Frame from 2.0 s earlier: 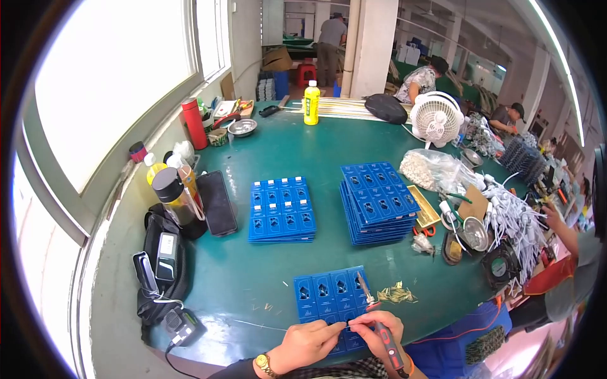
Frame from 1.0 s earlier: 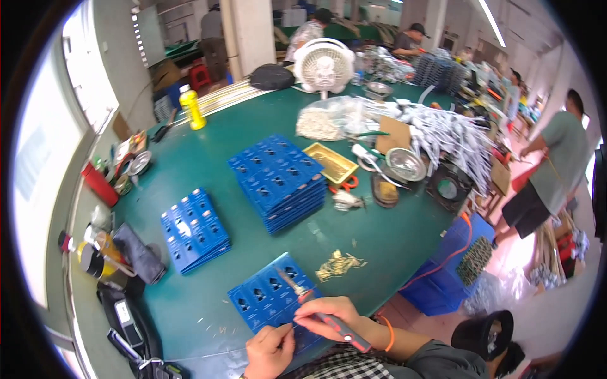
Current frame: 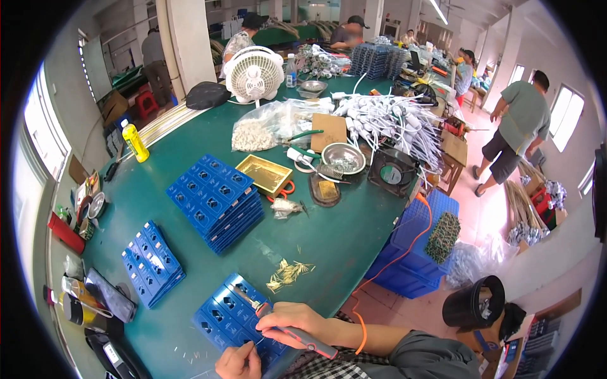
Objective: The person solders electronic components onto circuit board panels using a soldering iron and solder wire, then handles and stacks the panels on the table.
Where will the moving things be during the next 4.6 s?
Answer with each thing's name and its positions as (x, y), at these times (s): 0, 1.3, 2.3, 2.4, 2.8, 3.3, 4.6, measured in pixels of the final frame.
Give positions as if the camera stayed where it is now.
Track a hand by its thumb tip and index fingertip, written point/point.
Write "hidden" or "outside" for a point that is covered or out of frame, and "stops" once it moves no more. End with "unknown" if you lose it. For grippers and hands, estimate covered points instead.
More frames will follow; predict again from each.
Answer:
grey and red soldering iron: (285, 326) (302, 295) (382, 228) (385, 228) (388, 228) (389, 227) (369, 236)
thin silver solder wire: (259, 342) (206, 371) (192, 366) (192, 367) (223, 334) hidden (185, 364)
left hand: (252, 350)/(252, 345) (247, 346)/(241, 342) (220, 339)/(220, 340) (222, 339)/(222, 340) (219, 341)/(220, 341) (219, 345)/(218, 344) (232, 345)/(235, 344)
right hand: (268, 335)/(261, 326) (276, 309)/(277, 298) (373, 220)/(370, 209) (377, 217)/(375, 207) (381, 215)/(383, 202) (384, 214)/(385, 215) (350, 232)/(349, 227)

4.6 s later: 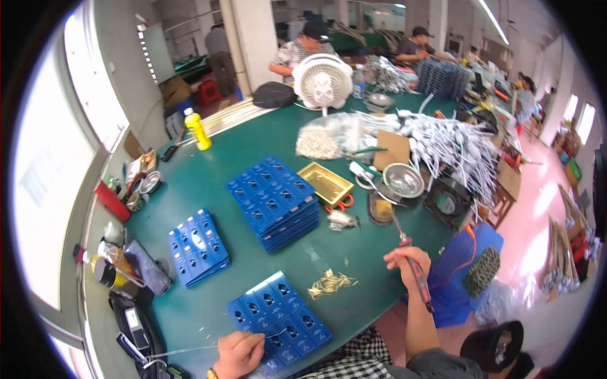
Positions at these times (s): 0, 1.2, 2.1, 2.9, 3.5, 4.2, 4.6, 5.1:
grey and red soldering iron: (413, 263) (434, 278) (442, 279) (439, 281) stops
thin silver solder wire: (209, 348) hidden hidden hidden hidden (254, 329) (233, 339) (205, 349)
left hand: (259, 340)/(262, 340) (245, 337)/(245, 334) stops
right hand: (396, 256)/(397, 251) (435, 270)/(432, 258) (447, 270)/(438, 260) (441, 271)/(435, 263) (446, 272)/(440, 262) (435, 266)/(437, 255) (437, 269)/(436, 266) (437, 268)/(439, 266)

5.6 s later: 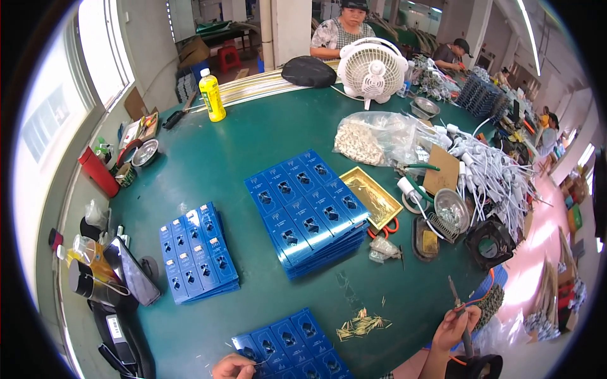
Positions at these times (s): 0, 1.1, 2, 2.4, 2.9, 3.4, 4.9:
grey and red soldering iron: (463, 320) (459, 312) outside outside (321, 378) (311, 377) (333, 375)
thin silver solder wire: (258, 363) outside outside outside outside outside outside
left hand: (251, 367)/(253, 367) (252, 375)/(251, 373) outside outside outside outside outside
right hand: (467, 314)/(468, 309) (457, 303)/(463, 291) outside outside outside/(296, 375) (289, 378)/(289, 374) (307, 378)/(313, 370)

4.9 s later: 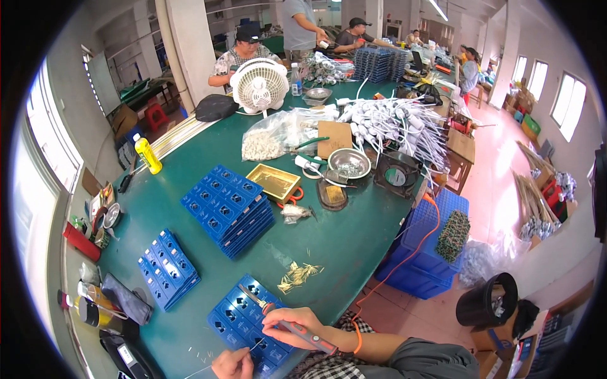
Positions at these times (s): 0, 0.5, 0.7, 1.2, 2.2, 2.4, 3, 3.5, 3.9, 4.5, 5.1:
grey and red soldering iron: (286, 324) (296, 316) (305, 312) (313, 308) (324, 303) (332, 302) (342, 296) (349, 296) (330, 287) (251, 308) (255, 330)
thin silver solder wire: (206, 369) (205, 370) (203, 371) (203, 371) (202, 372) (202, 370) (201, 369) (203, 372) (178, 362) (186, 364) (193, 360)
left hand: (247, 355)/(247, 351) (245, 353)/(246, 354) (243, 352)/(244, 353) (242, 353)/(243, 353) (241, 354)/(243, 354) (243, 354)/(244, 355) (242, 353)/(243, 353) (244, 358)/(244, 356) (219, 342)/(217, 335) (219, 345)/(217, 344) (226, 347)/(224, 349)
right hand: (267, 332)/(265, 320) (272, 326)/(272, 314) (279, 319)/(279, 309) (285, 316)/(285, 305) (295, 307)/(298, 299) (303, 305)/(306, 297) (315, 298)/(318, 290) (320, 298)/(325, 290) (325, 292)/(319, 263) (244, 311)/(242, 304) (255, 333)/(243, 327)

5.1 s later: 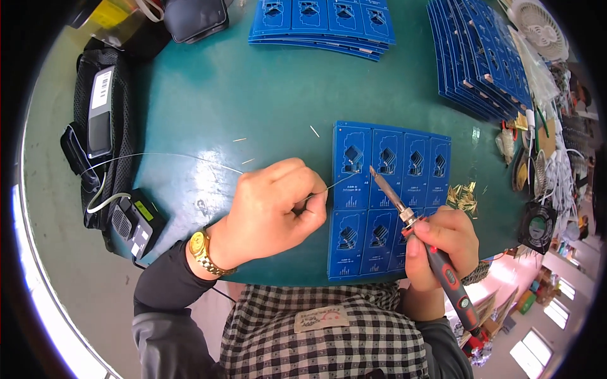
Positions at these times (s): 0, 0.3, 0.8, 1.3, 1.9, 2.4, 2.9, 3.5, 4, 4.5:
grey and red soldering iron: (429, 249) (440, 253) (471, 218) (430, 255) (418, 251) (425, 247) (436, 248) (428, 247) (423, 240) (419, 234)
right hand: (408, 238)/(417, 224) (418, 255)/(448, 227) (494, 214)/(484, 195) (413, 235)/(425, 227) (398, 228)/(409, 220) (407, 232)/(423, 220) (416, 226)/(427, 216) (409, 228)/(422, 214) (404, 227)/(412, 210) (400, 217)/(408, 203)

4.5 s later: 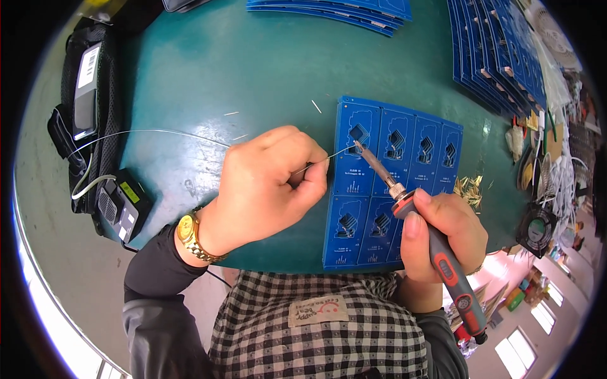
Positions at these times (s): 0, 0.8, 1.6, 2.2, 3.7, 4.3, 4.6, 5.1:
grey and red soldering iron: (426, 229) (452, 212) (464, 205) (460, 225) (454, 230) (450, 232) (480, 233) (465, 215)
thin silver solder wire: (214, 142) (215, 141) (211, 140) (253, 138) (261, 139) (260, 138) (250, 132) (340, 192)
left hand: (314, 163)/(313, 170) (313, 163)/(313, 167) (312, 158)/(311, 160) (352, 161)/(359, 159) (360, 162)/(361, 157) (358, 159)/(360, 157) (364, 152)/(364, 150) (425, 214)/(426, 217)
right hand: (406, 208)/(418, 194) (428, 206)/(436, 186) (445, 198)/(463, 172) (441, 206)/(455, 196) (439, 215)/(449, 202) (434, 210)/(447, 202) (466, 216)/(487, 203) (441, 206)/(460, 188)

